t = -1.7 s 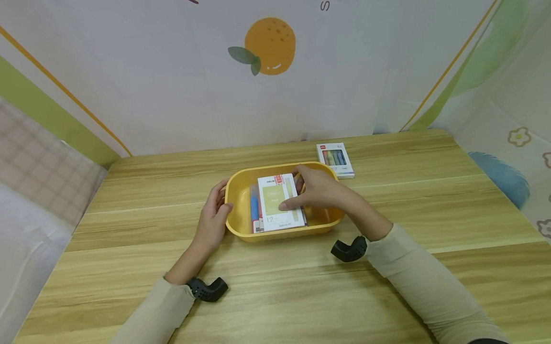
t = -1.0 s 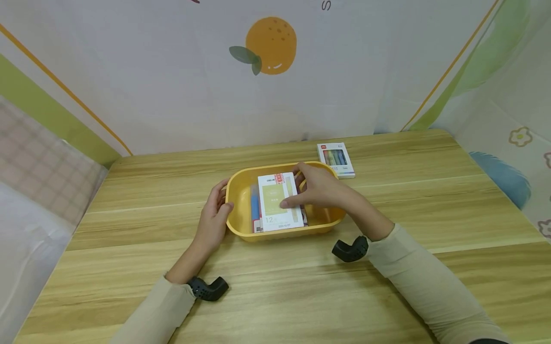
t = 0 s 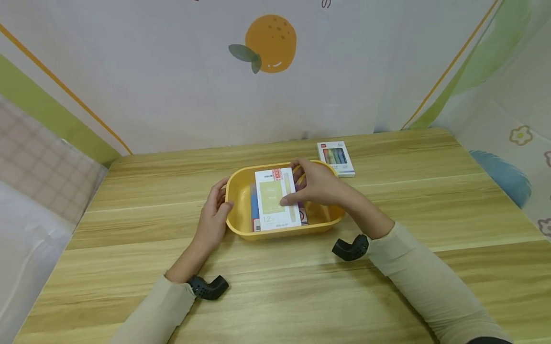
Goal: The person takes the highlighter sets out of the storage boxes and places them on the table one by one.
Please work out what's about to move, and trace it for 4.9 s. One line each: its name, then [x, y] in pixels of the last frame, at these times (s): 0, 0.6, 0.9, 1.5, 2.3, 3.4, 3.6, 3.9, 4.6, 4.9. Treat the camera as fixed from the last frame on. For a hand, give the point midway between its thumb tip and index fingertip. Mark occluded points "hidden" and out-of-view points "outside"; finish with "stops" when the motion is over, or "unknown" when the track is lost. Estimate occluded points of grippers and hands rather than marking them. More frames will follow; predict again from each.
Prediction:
white highlighter box with yellow-green label: [277, 199] [278, 198] [277, 200] [276, 200] [274, 200] [266, 201] [266, 201] [267, 196] [276, 181] [293, 162]
right hand: [282, 185] [281, 185] [280, 187] [279, 185] [274, 185] [269, 185] [269, 183] [272, 176] [285, 159] [305, 140]

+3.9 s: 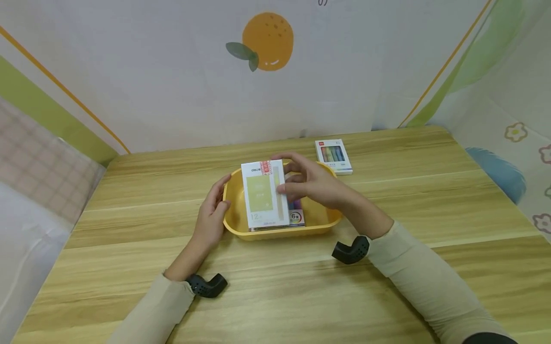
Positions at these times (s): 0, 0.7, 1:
white highlighter box with yellow-green label: [265, 194] [274, 178] [291, 160]
right hand: [270, 174] [283, 157] [302, 138]

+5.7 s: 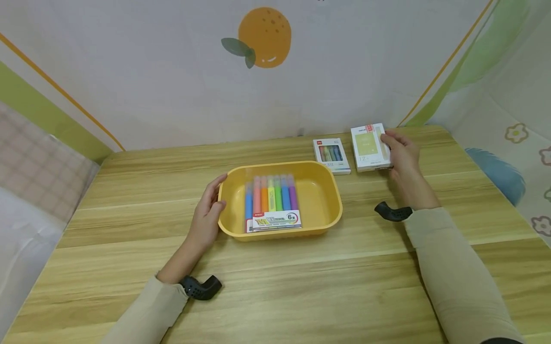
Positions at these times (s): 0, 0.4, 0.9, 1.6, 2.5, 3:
white highlighter box with yellow-green label: [371, 147] [369, 151] [368, 153] [366, 152] [362, 152] [361, 153]
right hand: [378, 132] [376, 135] [373, 139] [370, 143] [365, 144] [361, 147]

